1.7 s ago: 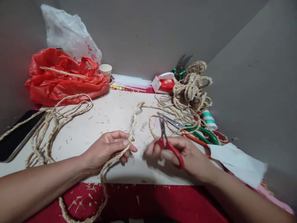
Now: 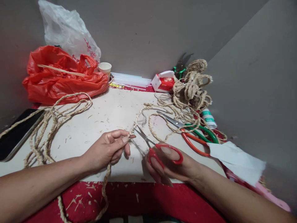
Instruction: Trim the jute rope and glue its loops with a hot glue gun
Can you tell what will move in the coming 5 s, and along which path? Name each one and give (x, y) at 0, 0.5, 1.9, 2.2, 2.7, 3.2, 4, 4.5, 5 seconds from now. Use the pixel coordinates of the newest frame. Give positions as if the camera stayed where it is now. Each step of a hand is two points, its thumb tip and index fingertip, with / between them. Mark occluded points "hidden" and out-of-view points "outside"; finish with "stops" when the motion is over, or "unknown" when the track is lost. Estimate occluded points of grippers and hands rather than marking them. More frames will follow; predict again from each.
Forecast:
small red-handled scissors: (155, 149) (156, 143) (146, 152) (145, 153) (147, 156) (148, 155) (150, 153) (156, 160) (155, 154)
long braided jute rope: (128, 136) (130, 138) (130, 142) (129, 140) (129, 143) (129, 143) stops
left hand: (131, 138)/(132, 138) (131, 140)/(133, 141) (132, 143)/(136, 151) (132, 144)/(137, 151) (132, 148)/(136, 156) (133, 147)/(135, 155) (132, 143)/(133, 150) (133, 145)/(130, 144) (133, 147)/(131, 140)
right hand: (160, 146)/(166, 175) (159, 141)/(170, 163) (148, 158)/(157, 158) (147, 158)/(157, 160) (149, 160)/(161, 165) (151, 160)/(164, 166) (152, 159)/(169, 167) (155, 170)/(169, 184) (160, 155)/(170, 177)

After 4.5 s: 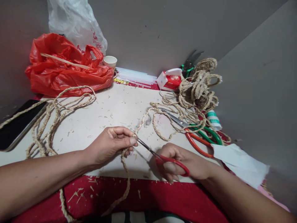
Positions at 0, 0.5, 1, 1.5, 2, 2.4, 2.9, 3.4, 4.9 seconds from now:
small red-handled scissors: (161, 158) (161, 152) (159, 150) (158, 154) (165, 144) (156, 145) (150, 147) (148, 147) (152, 146)
long braided jute rope: (135, 136) (134, 137) (135, 136) (132, 135) (130, 136) (126, 131) (130, 132) (132, 136) (131, 135)
left hand: (139, 141)/(134, 140) (139, 143)/(135, 137) (140, 145)/(135, 139) (137, 142)/(133, 136) (136, 139)/(132, 134) (130, 135)/(134, 130) (133, 132)/(138, 140) (135, 136)/(134, 148) (135, 136)/(139, 146)
right hand: (161, 167)/(173, 182) (168, 153)/(176, 175) (165, 148)/(177, 169) (163, 151)/(173, 182) (167, 148)/(178, 170) (150, 150)/(163, 166) (148, 153)/(161, 158) (150, 152)/(159, 155) (152, 152)/(166, 160)

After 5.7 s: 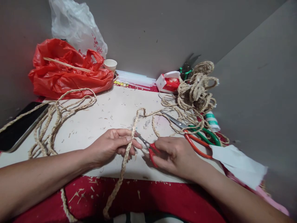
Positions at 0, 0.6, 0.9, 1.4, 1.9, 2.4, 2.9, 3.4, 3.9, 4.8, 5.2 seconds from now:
small red-handled scissors: (149, 148) (148, 151) (149, 152) (151, 154) (151, 144) (148, 152) (149, 147) (147, 149) (148, 152) (151, 145) (151, 146)
left hand: (136, 139)/(139, 140) (138, 143)/(140, 142) (138, 141)/(140, 140) (138, 144)/(140, 144) (135, 147)/(137, 141) (133, 141)/(138, 136) (133, 135)/(138, 135) (133, 136)/(139, 137) (132, 138)/(139, 138) (132, 142)/(137, 142) (132, 144)/(137, 141)
right hand: (152, 153)/(163, 158) (150, 154)/(160, 157) (151, 154)/(163, 162) (154, 157)/(166, 166) (153, 149)/(165, 157) (150, 156)/(159, 161) (152, 152)/(160, 156) (149, 153)/(158, 157) (149, 155)/(160, 161) (152, 149)/(164, 158) (153, 152)/(166, 160)

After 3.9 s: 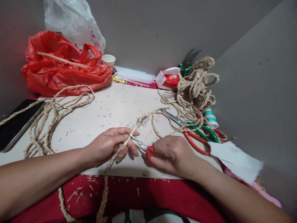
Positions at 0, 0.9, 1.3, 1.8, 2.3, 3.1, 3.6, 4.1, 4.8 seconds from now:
small red-handled scissors: (147, 149) (150, 143) (150, 144) (152, 142) (151, 143) (150, 145) (150, 144) (150, 146) (149, 147)
long braided jute rope: (127, 141) (127, 140) (128, 139) (130, 138) stops
left hand: (131, 136)/(138, 136) (131, 140)/(136, 140) (131, 142)/(136, 139) (134, 138)/(136, 136) (133, 135)/(134, 136) (136, 139)/(131, 135) (136, 140)/(128, 137) (137, 142)/(127, 140) (136, 139)/(133, 139)
right hand: (148, 153)/(160, 159) (152, 147)/(163, 156) (152, 149)/(165, 157) (154, 148)/(166, 155) (154, 148)/(163, 154) (153, 149)/(163, 151) (154, 147)/(165, 155) (153, 150)/(161, 152) (152, 152)/(163, 154)

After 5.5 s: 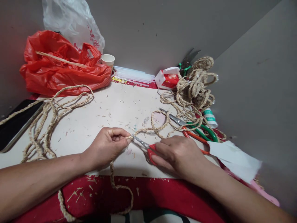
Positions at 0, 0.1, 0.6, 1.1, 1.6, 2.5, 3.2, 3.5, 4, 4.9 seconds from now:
small red-handled scissors: (148, 148) (149, 149) (148, 150) (149, 148) (149, 150) (161, 129) (176, 87) (182, 82) (172, 80) (145, 138)
long braided jute rope: (130, 138) (130, 137) (129, 139) (129, 137) (130, 139) (130, 131) (130, 144) (131, 145) (132, 132) (128, 127)
left hand: (136, 140)/(133, 144) (135, 140)/(133, 143) (136, 142)/(133, 144) (135, 141)/(132, 141) (136, 143)/(133, 142) (132, 135)/(134, 131) (136, 143)/(128, 147) (137, 145)/(131, 149) (135, 136)/(134, 139) (132, 130)/(132, 134)
right hand: (151, 152)/(161, 156) (151, 152)/(162, 156) (151, 153)/(162, 159) (152, 154)/(162, 157) (152, 154)/(164, 160) (156, 130)/(160, 147) (169, 73)/(160, 104) (195, 56)/(171, 94) (164, 70)/(152, 96) (148, 147)/(158, 144)

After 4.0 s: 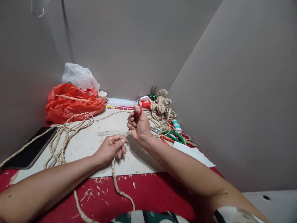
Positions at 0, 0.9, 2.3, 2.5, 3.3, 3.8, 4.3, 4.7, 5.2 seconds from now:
small red-handled scissors: (139, 108) (136, 145) (134, 144) (134, 144) (134, 144) (136, 143) (135, 141) (134, 141) (136, 141)
left hand: (127, 139)/(128, 144) (126, 138)/(126, 142) (125, 138)/(125, 137) (124, 138)/(126, 137) (123, 137)/(123, 136) (122, 136)/(122, 136) (124, 135)/(125, 136) stops
right hand: (134, 104)/(132, 115) (138, 150)/(145, 148) (137, 147)/(143, 145) (136, 147)/(143, 147) (137, 147)/(143, 147) (138, 146)/(144, 148) (137, 144)/(143, 144) (136, 144)/(143, 145) (138, 143)/(145, 146)

